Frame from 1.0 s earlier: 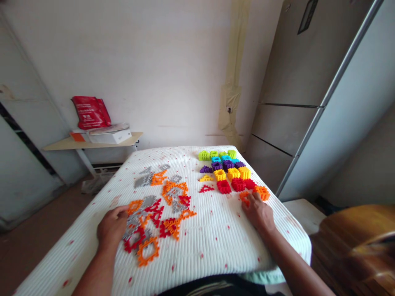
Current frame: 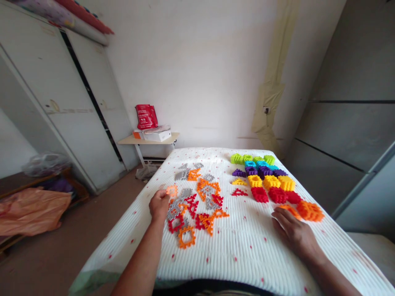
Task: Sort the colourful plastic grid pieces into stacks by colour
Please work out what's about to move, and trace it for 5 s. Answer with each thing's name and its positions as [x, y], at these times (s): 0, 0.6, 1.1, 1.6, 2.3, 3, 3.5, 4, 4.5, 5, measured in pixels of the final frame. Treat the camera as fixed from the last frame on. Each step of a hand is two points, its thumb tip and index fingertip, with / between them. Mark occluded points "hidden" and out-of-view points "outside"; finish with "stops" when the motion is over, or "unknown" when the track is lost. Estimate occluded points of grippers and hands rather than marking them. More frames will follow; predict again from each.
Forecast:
orange square grid piece: [172, 192] [228, 213] [230, 217] [311, 201] [311, 207] stops
grey solid square piece: [209, 191] [209, 191] [209, 191] [209, 191] [209, 191] [209, 191] [209, 191] [209, 191] [207, 184] [210, 171]
left hand: [167, 193]/[166, 191] [219, 211]/[225, 216] [220, 213]/[228, 216] [223, 210]/[228, 208] [222, 211]/[228, 210] [215, 206]/[223, 205] [182, 179]/[182, 172] unknown
right hand: [276, 220]/[271, 216] [239, 220]/[234, 206] [234, 230]/[229, 213] [313, 207]/[306, 196] [318, 211]/[309, 204] [271, 205]/[267, 201] [222, 196]/[223, 201] [222, 197]/[222, 201] [205, 186]/[204, 185] [212, 171]/[210, 167]

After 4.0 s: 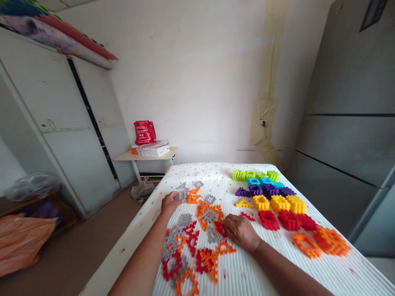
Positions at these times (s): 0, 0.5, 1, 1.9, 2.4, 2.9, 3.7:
grey solid square piece: [210, 215] [209, 208] [211, 191] [218, 193] stops
grey solid square piece: [180, 197] [180, 197] [180, 197] [180, 197] [180, 197] [186, 199] [198, 205]
right hand: [227, 226]/[227, 230] [206, 213]/[205, 210] [214, 192]/[211, 187] [209, 204]/[209, 204] [201, 212]/[196, 210] [228, 230]/[222, 233] [213, 220]/[212, 206]

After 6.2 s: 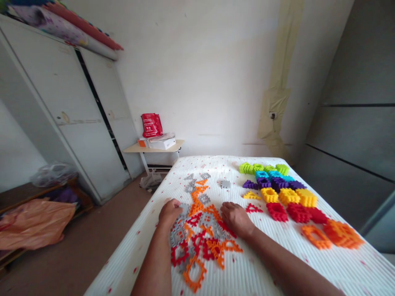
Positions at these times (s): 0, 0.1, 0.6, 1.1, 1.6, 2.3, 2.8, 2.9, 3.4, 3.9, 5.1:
grey solid square piece: [183, 209] [183, 209] [192, 195] [204, 198] [225, 182] stops
grey square lattice piece: [204, 199] [204, 199] [204, 199] [204, 199] [204, 199] [204, 199] [204, 199] [204, 199] [207, 199] [211, 194] [224, 194]
left hand: [180, 209]/[180, 206] [180, 206]/[179, 205] [188, 199]/[187, 197] [197, 203]/[200, 203] [188, 199]/[191, 195] [192, 203]/[196, 201] [194, 211]/[197, 204] stops
right hand: [223, 211]/[224, 216] [223, 212]/[224, 216] [219, 203]/[217, 204] [206, 208]/[204, 196] [229, 185]/[225, 177] [228, 187]/[224, 180] [222, 211]/[221, 213] [221, 210]/[221, 214] [208, 205]/[209, 199] [216, 194]/[215, 196] [222, 198]/[228, 192]

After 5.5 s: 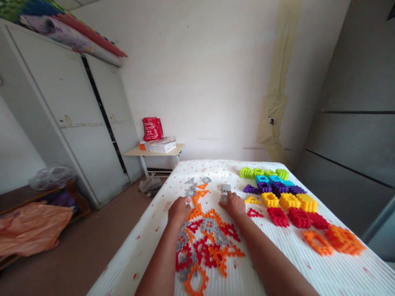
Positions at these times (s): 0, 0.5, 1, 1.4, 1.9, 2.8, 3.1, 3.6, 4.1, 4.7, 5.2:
grey square lattice piece: [190, 192] [190, 194] [187, 197] [206, 202] [227, 198] [225, 198] [225, 198] [225, 198] [225, 198] [225, 198] hidden
grey square lattice piece: [206, 180] [206, 180] [206, 180] [206, 180] [206, 180] [206, 180] [206, 180] [207, 179] [210, 179] [224, 189] [227, 196]
left hand: [187, 205]/[190, 202] [186, 200]/[189, 198] [183, 195]/[185, 198] [200, 201]/[200, 202] [187, 198]/[187, 198] [191, 194]/[194, 194] [205, 181]/[206, 181] [205, 182]/[207, 182] [206, 178]/[207, 179] [201, 189]/[200, 186] [162, 201]/[161, 200]
right hand: [222, 202]/[228, 196] [229, 198]/[231, 199] [220, 203]/[219, 202] [207, 213]/[206, 197] [231, 201]/[228, 193] [229, 200]/[226, 192] [232, 196]/[228, 196] [238, 192]/[233, 192] [236, 194]/[233, 192] [229, 197]/[226, 187] [230, 202]/[226, 195]

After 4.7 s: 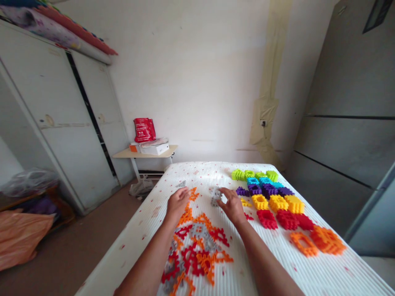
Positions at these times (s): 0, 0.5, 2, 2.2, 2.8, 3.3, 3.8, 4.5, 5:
grey square lattice piece: [214, 192] [218, 199] [215, 201] [215, 201] [215, 201] [215, 201] [215, 201] hidden hidden
grey square lattice piece: [169, 238] [169, 238] [169, 235] [169, 233] [173, 221] [196, 210] [195, 213] [214, 197] [215, 201]
left hand: [191, 193]/[190, 190] [149, 206]/[149, 205] [173, 242]/[163, 246] [175, 243]/[165, 240] [174, 228]/[166, 221] [198, 214]/[195, 206] [190, 211]/[191, 205] stops
right hand: [220, 201]/[217, 191] [221, 205]/[217, 198] [211, 206]/[207, 203] [211, 207]/[207, 204] [209, 206]/[207, 205] [206, 212]/[200, 207] [203, 212]/[199, 214] [220, 198]/[221, 196] [220, 200]/[220, 200]

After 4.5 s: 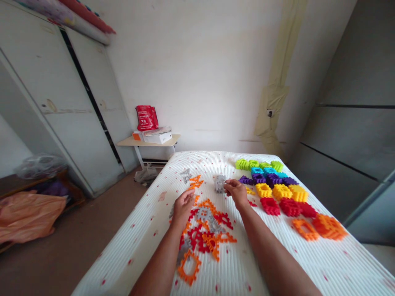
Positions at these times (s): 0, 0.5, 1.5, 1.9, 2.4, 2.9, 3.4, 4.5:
grey square lattice piece: [204, 215] [204, 215] [204, 215] [205, 215] [203, 209] [197, 203] [200, 198] [217, 184]
left hand: [197, 195]/[195, 191] [197, 196]/[196, 194] [195, 197]/[196, 194] [207, 223]/[207, 211] [202, 209]/[205, 209] [191, 203]/[196, 197] [194, 201]/[194, 196] [194, 199]/[192, 189]
right hand: [224, 185]/[225, 184] [224, 187]/[224, 187] [222, 192]/[218, 182] [222, 191]/[221, 179] [226, 188]/[225, 178] [217, 193]/[213, 187] [208, 199]/[206, 197] [219, 193]/[217, 184]

